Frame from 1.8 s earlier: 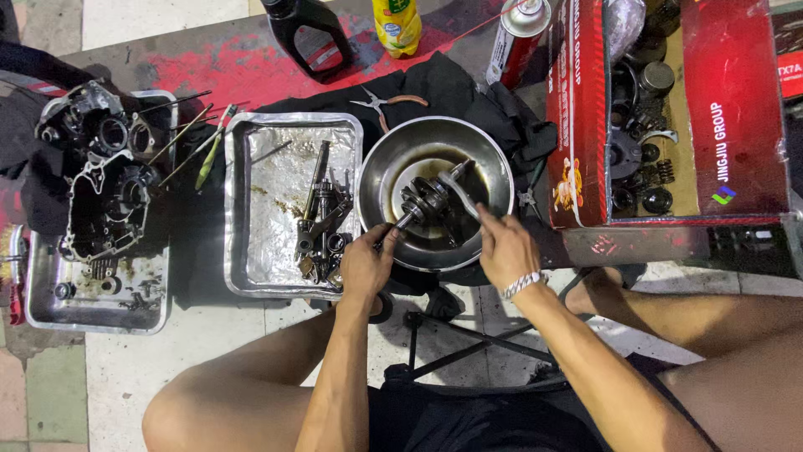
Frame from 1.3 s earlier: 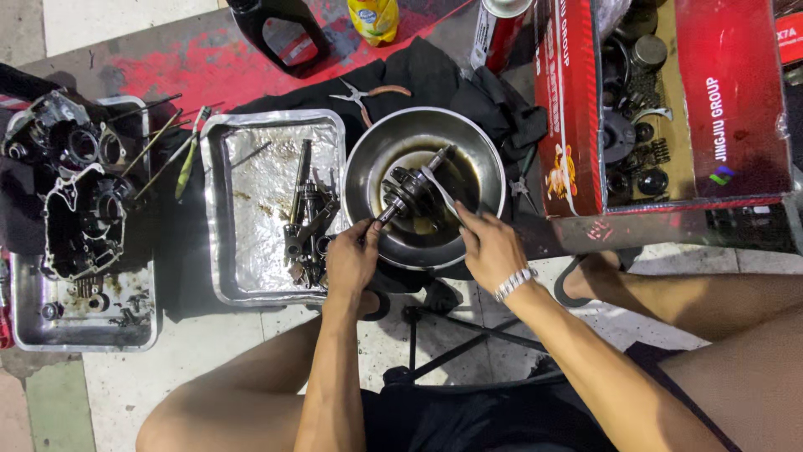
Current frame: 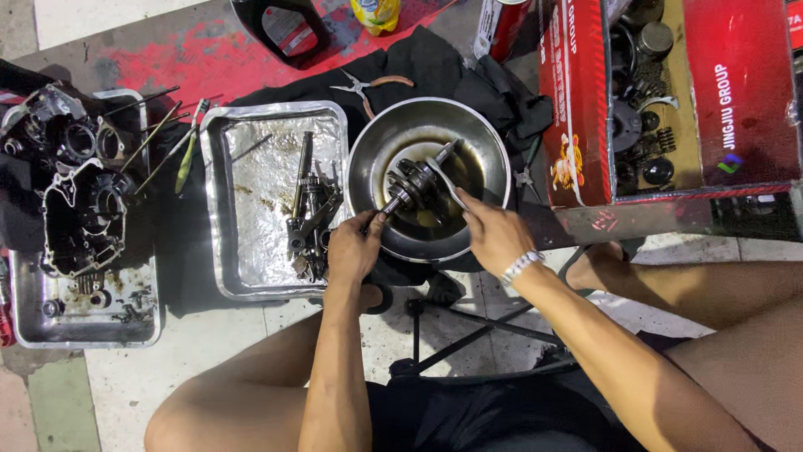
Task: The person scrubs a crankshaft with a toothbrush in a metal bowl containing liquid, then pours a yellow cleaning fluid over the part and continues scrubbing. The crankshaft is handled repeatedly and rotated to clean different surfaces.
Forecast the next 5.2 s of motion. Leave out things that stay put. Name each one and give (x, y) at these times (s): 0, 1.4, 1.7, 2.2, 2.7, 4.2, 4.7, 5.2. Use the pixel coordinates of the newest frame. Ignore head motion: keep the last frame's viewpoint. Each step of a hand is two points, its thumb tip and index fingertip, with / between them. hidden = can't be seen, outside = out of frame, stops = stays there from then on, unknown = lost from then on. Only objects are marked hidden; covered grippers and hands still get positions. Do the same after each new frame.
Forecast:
steel crankshaft with connecting rod: (415, 183) (416, 195) (418, 190) (413, 184) (397, 188) (351, 185) (357, 203) (363, 202)
white toothbrush: (450, 186) (436, 186) (461, 195) (436, 194) (472, 192) (453, 203) stops
yellow tea bottle: (375, 14) (375, 14) (375, 14) (375, 14) (375, 14) outside (530, 217) (533, 194)
left hand: (382, 215)/(371, 214) (391, 219)/(382, 214) (391, 216)/(382, 214) (388, 213)/(382, 214) (369, 199)/(354, 200) (336, 175)/(329, 165) (357, 166)/(344, 139) (365, 164)/(353, 145)
right hand: (471, 219)/(462, 193) (471, 207)/(445, 179) (501, 228)/(480, 198) (453, 229)/(448, 198) (487, 218)/(498, 212) (383, 13)/outside (519, 250)/(527, 172) (511, 229)/(497, 150)

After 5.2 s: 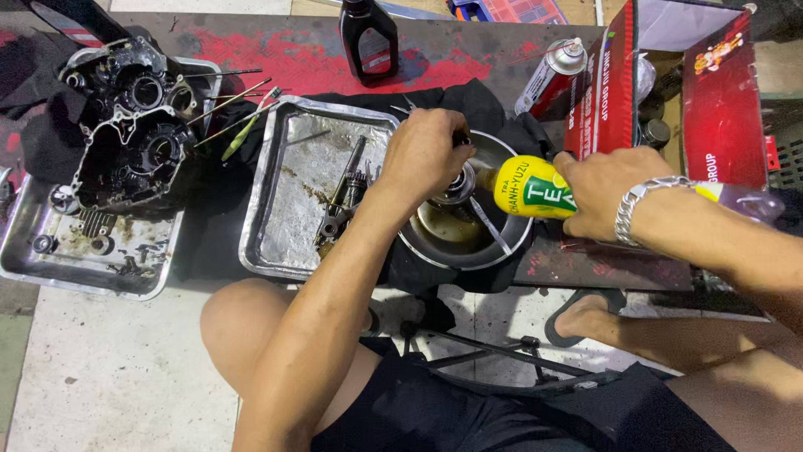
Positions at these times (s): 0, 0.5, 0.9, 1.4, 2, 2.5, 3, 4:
yellow tea bottle: (602, 195) (605, 191) (606, 196) (611, 207) (613, 195) (610, 190) (653, 151) (627, 161)
left hand: (471, 152)/(464, 136) (476, 149)/(464, 136) (477, 141)/(456, 130) (480, 132)/(462, 125) (483, 134)/(465, 126) (477, 145)/(463, 130) (468, 153)/(468, 134) (457, 145)/(460, 131)
right hand: (573, 226)/(566, 167) (569, 223)/(563, 159) (567, 225)/(564, 167) (575, 236)/(572, 177) (577, 226)/(581, 169) (573, 223)/(578, 162) (632, 190)/(625, 120) (580, 209)/(582, 139)

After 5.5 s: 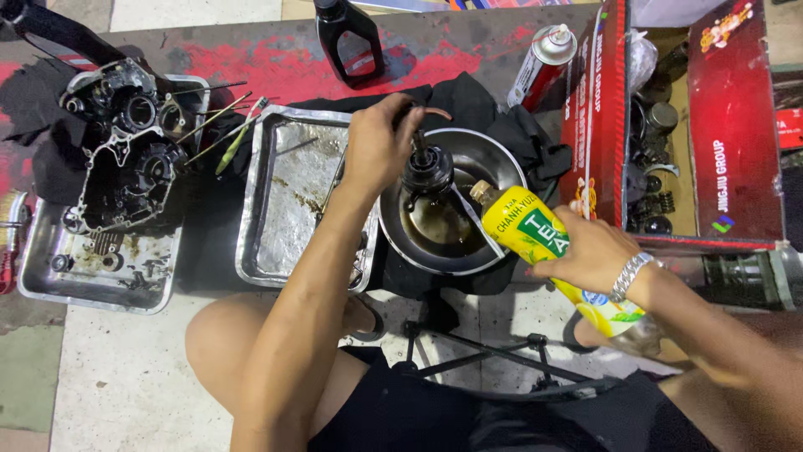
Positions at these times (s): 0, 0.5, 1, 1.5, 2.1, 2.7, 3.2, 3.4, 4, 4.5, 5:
steel crankshaft with connecting rod: (425, 168) (406, 170) (394, 196) (393, 207) (393, 210) (394, 208) (394, 212) (394, 212) (391, 210) (394, 216) (415, 191)
yellow tea bottle: (565, 261) (553, 253) (539, 260) (534, 265) (537, 274) (535, 278) (534, 217) (535, 134) (474, 72) (483, 75) (483, 75)
left hand: (420, 112)/(414, 104) (359, 119)/(352, 133) (327, 188)/(330, 192) (322, 198)/(322, 202) (325, 201)/(316, 202) (332, 205)/(321, 203) (337, 211)/(325, 208) (338, 213)/(325, 213) (349, 208)/(336, 211) (344, 216)/(334, 214) (346, 212)/(342, 208)
right hand: (534, 273)/(555, 227) (526, 270)/(541, 220) (517, 279)/(525, 230) (512, 285)/(521, 236) (514, 292)/(518, 249) (512, 294)/(522, 256) (514, 247)/(537, 188) (505, 179)/(534, 133) (447, 99)/(477, 72) (438, 224)/(434, 207) (496, 192)/(494, 161)

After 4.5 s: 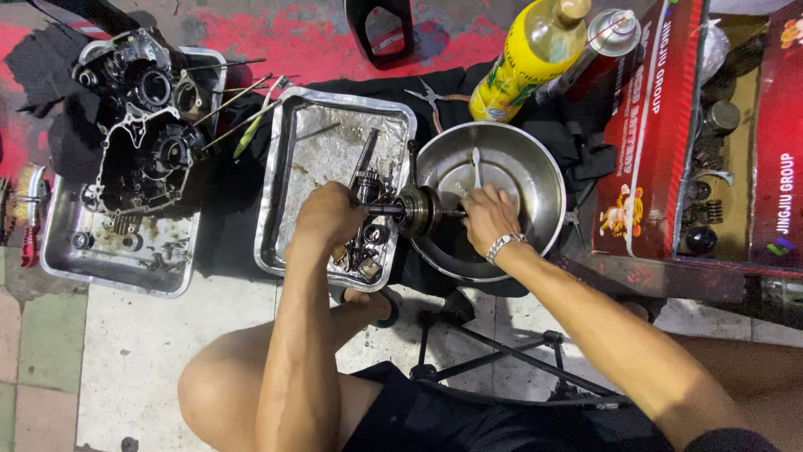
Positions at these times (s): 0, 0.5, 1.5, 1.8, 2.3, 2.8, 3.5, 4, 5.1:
steel crankshaft with connecting rod: (418, 211) (444, 198) (518, 197) (502, 200) (500, 203) (488, 206) (468, 206) (474, 208) (480, 205)
left hand: (364, 212)/(353, 208) (367, 215)/(362, 208) (479, 221)/(467, 199) (467, 222)/(456, 201) (501, 198)/(503, 162) (498, 187)/(479, 168) (464, 182)/(436, 183) (475, 185)/(452, 184) (479, 177)/(457, 180)
right hand: (465, 220)/(462, 201) (539, 209)/(540, 172) (586, 176)/(598, 146) (549, 186)/(556, 157) (499, 184)/(505, 149) (536, 221)/(537, 185) (536, 216)/(540, 215) (537, 223)/(548, 218) (538, 224)/(551, 214)

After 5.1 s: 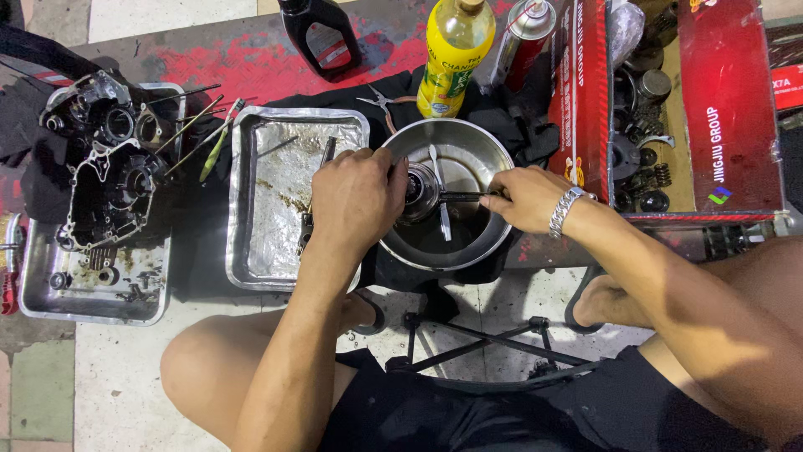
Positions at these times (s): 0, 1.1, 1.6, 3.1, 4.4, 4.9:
steel crankshaft with connecting rod: (419, 192) (569, 77) (652, 126) stops
white toothbrush: (440, 192) (440, 192) (440, 192) (440, 192) (514, 216) (515, 211)
small dark metal engine part: hidden hidden hidden (297, 210) (445, 203) (468, 208)
left hand: (403, 162)/(388, 168) outside (652, 54)/(618, 51) (309, 217)/(306, 209) (443, 219)/(432, 215) (451, 228)/(450, 216)
right hand: (481, 206)/(495, 197) (697, 112)/(705, 85) (734, 179)/(748, 189) (453, 236)/(454, 220) (508, 240)/(522, 221) (507, 236)/(517, 224)

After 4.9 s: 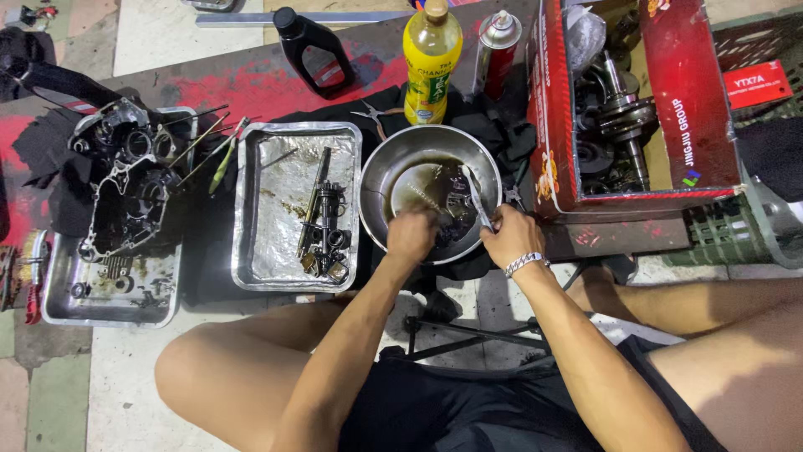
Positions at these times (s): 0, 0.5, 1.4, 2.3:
small dark metal engine part: (449, 207) (447, 193) (455, 216) (433, 204)
left hand: (434, 227)/(433, 216) (430, 217)/(432, 213) (443, 246)/(434, 239) (420, 213)/(411, 203)

